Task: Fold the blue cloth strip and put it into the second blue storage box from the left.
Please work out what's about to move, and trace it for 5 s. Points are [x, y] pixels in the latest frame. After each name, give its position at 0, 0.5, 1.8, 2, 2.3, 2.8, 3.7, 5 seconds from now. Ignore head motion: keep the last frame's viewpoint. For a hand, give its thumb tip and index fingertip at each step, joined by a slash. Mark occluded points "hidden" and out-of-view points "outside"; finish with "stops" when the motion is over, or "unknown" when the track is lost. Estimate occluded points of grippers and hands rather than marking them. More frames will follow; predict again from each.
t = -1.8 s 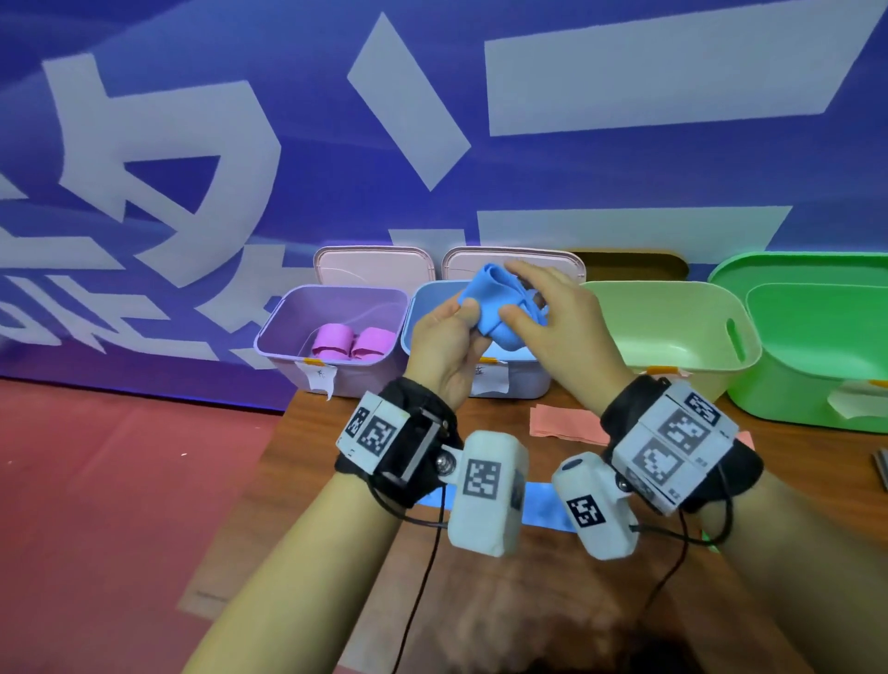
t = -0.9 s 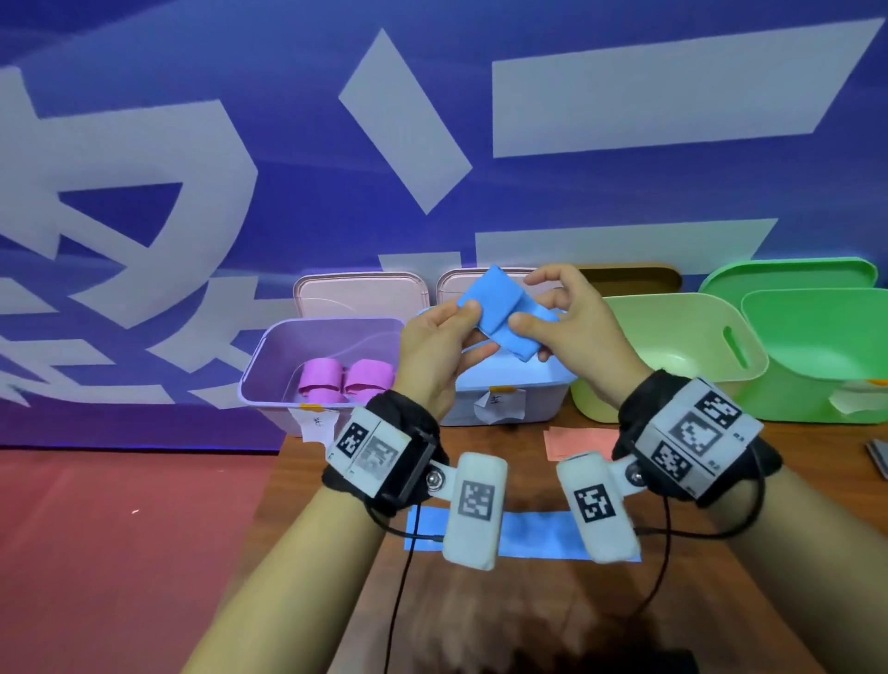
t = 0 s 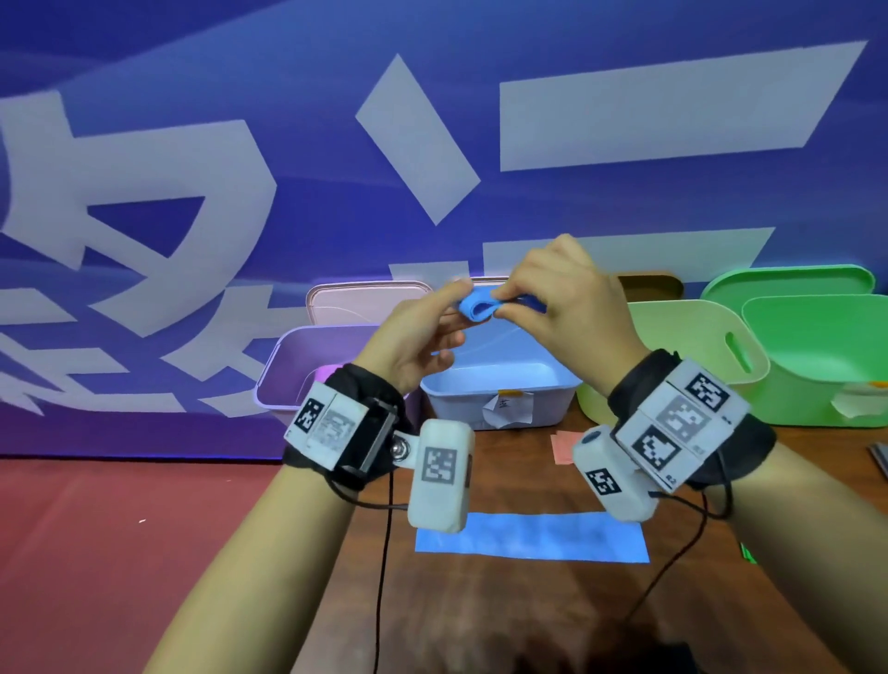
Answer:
blue cloth strip: [484, 302] [496, 326] [480, 341] [477, 358] [476, 364] [471, 363] [462, 372] [462, 372]
blue cloth strip: [531, 536] [531, 536] [531, 536] [531, 536] [531, 536] [531, 536] [531, 536] [503, 551]
left hand: [468, 281]/[479, 302] [471, 320]/[474, 322] [467, 341]/[464, 340] unknown
right hand: [492, 304]/[502, 298] [512, 305]/[504, 288] [491, 350]/[493, 340] [493, 363]/[494, 355] [488, 372]/[487, 365] [494, 355]/[493, 360] [504, 478]/[501, 470] [475, 538]/[450, 517]

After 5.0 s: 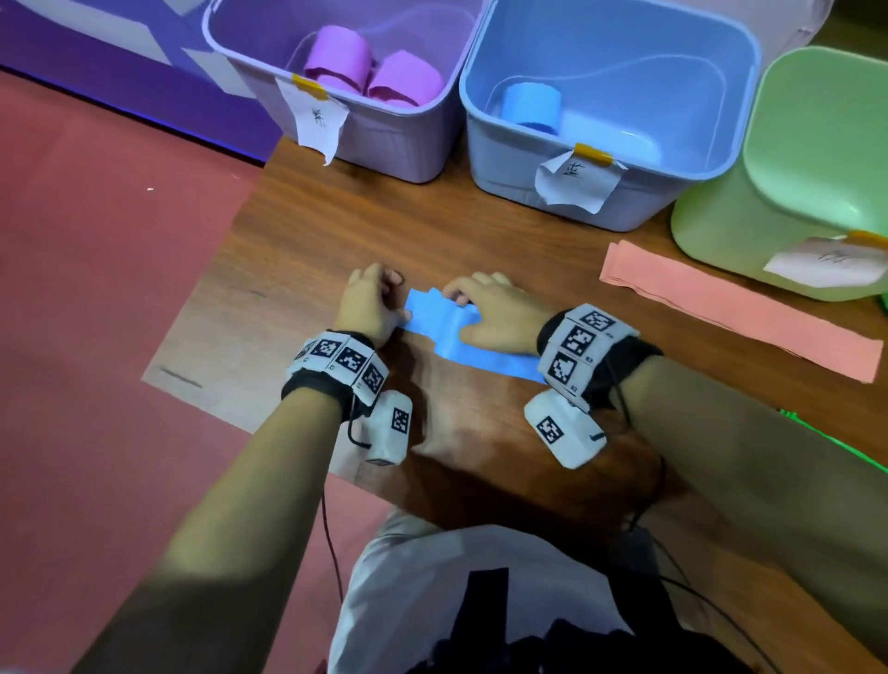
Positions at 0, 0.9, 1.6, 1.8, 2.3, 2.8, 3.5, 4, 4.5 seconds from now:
blue cloth strip: [493, 350] [491, 353] [655, 129] [736, 185] outside outside [672, 296] [652, 190] [772, 292]
left hand: [402, 313]/[396, 284] [401, 313]/[394, 291] [441, 262]/[435, 249] [533, 37]/[613, 82] outside/[883, 220] outside outside/[707, 13] outside outside
right hand: [466, 327]/[445, 294] [458, 302]/[457, 300] [679, 58]/outside outside unknown

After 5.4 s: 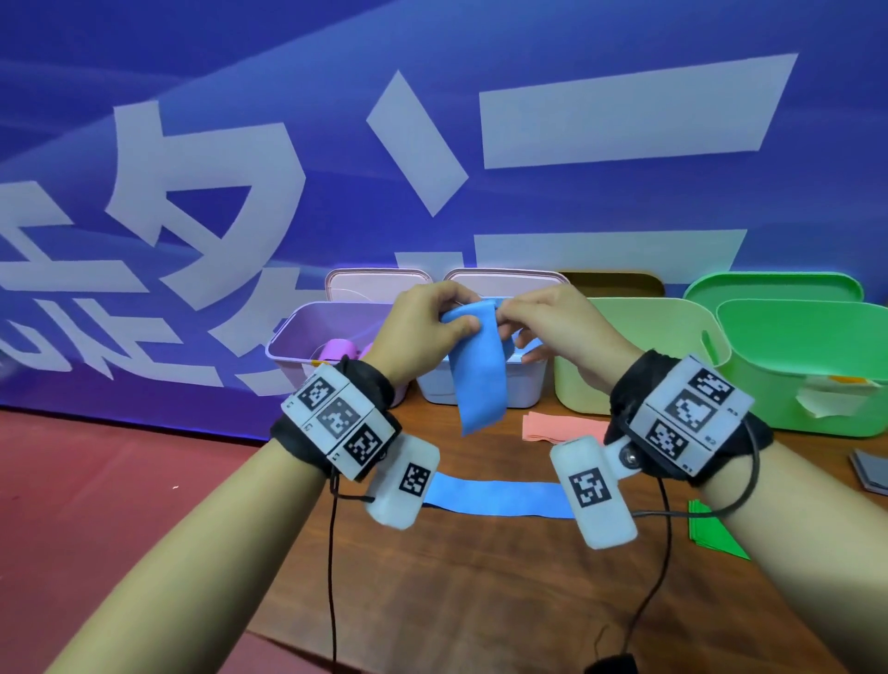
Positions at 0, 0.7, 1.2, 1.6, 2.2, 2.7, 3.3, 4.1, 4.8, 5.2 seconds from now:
blue cloth strip: [477, 361] [477, 346] [451, 329] [452, 334] [436, 329] [414, 328] [442, 318] [469, 333] [465, 316] [466, 316]
left hand: [467, 320]/[476, 311] [449, 299]/[459, 301] [410, 283]/[450, 295] [401, 298]/[451, 303] [393, 303]/[404, 311] [379, 297]/[371, 316] [421, 296]/[429, 306] [458, 336]/[457, 323] [451, 298]/[463, 306] [457, 310]/[454, 305]
right hand: [500, 307]/[489, 326] [474, 336]/[477, 318] [466, 317]/[466, 289] [463, 331]/[461, 326] [472, 327]/[468, 300] [481, 311]/[478, 308] [466, 321]/[463, 317] [500, 324]/[483, 304] [476, 306]/[474, 299] [481, 311]/[477, 295]

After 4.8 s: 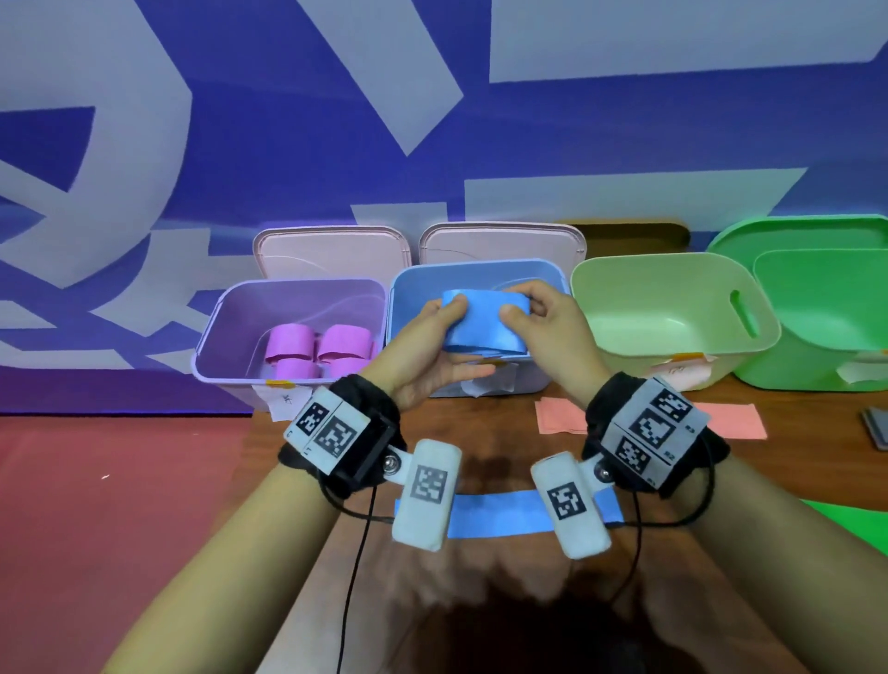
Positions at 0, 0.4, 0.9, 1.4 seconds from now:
blue cloth strip: [486, 321] [479, 310] [491, 280] [496, 312]
left hand: [467, 299]/[478, 302] [466, 303]/[459, 296] [483, 292]/[482, 282] [487, 328]/[491, 321]
right hand: [501, 307]/[497, 296] [497, 303]/[490, 280] [504, 274]/[507, 258] [514, 309]/[508, 302]

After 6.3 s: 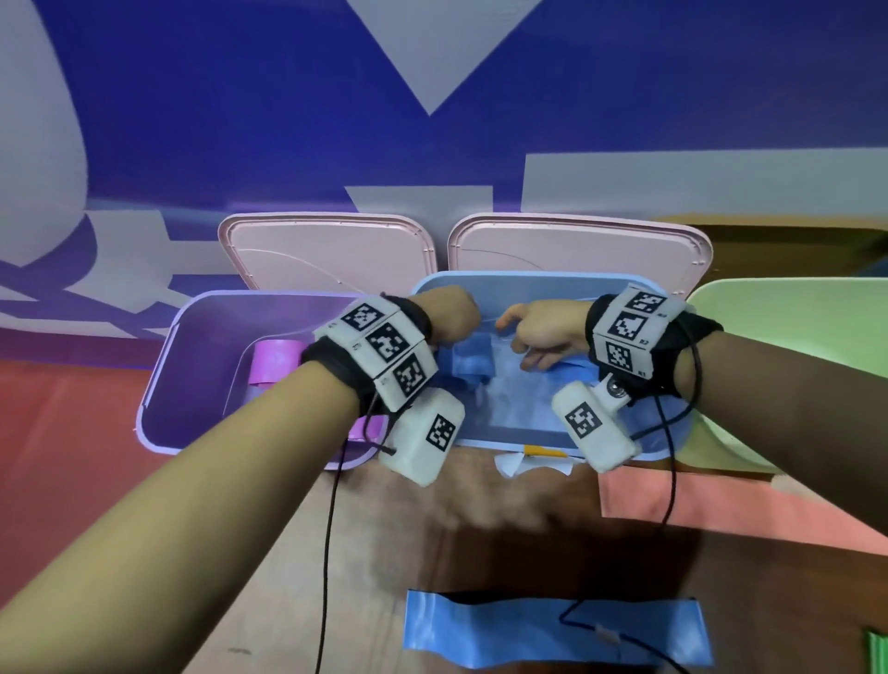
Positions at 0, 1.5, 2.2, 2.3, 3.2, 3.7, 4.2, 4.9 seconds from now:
blue cloth strip: [558, 631] [558, 631] [558, 631] [558, 631] [544, 620] outside outside outside
left hand: [464, 318]/[472, 320] [431, 434]/[420, 330] [432, 609]/[423, 553] [431, 632]/[419, 560] [421, 597]/[444, 608] [521, 666]/[564, 631] outside outside
right hand: [518, 344]/[494, 330] [509, 344]/[508, 316] [513, 574]/[504, 543] [520, 614]/[502, 566] [580, 593]/[572, 609] outside outside outside

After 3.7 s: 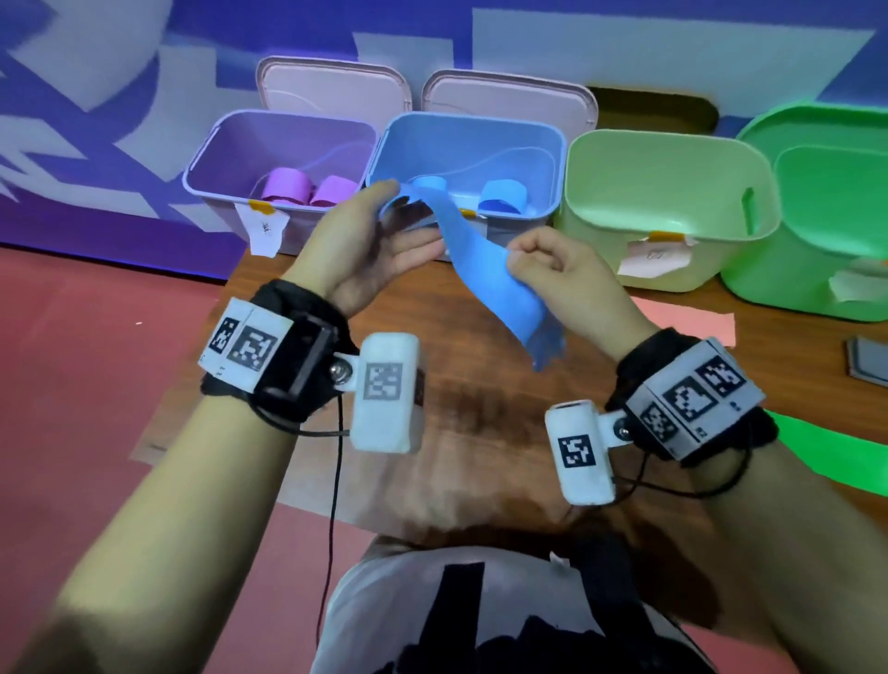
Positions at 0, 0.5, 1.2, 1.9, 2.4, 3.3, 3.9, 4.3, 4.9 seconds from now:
blue cloth strip: [486, 271] [542, 245] [526, 310] [497, 312] [504, 284] [499, 176] [490, 196] [495, 191] [463, 171]
left hand: [405, 187]/[431, 185] [498, 114]/[521, 148] [495, 260]/[530, 213] [455, 270]/[494, 226] [429, 216]/[443, 197] [487, 153]/[509, 108] [478, 171]/[509, 174] [418, 127]/[465, 127] [413, 120]/[442, 97]
right hand: [507, 258]/[507, 266] [546, 238]/[561, 241] [539, 210]/[525, 236] [504, 229]/[499, 241] [520, 216]/[501, 226] [507, 55]/[504, 38] [526, 63]/[525, 18] [488, 155]/[472, 125] [467, 147]/[471, 112]

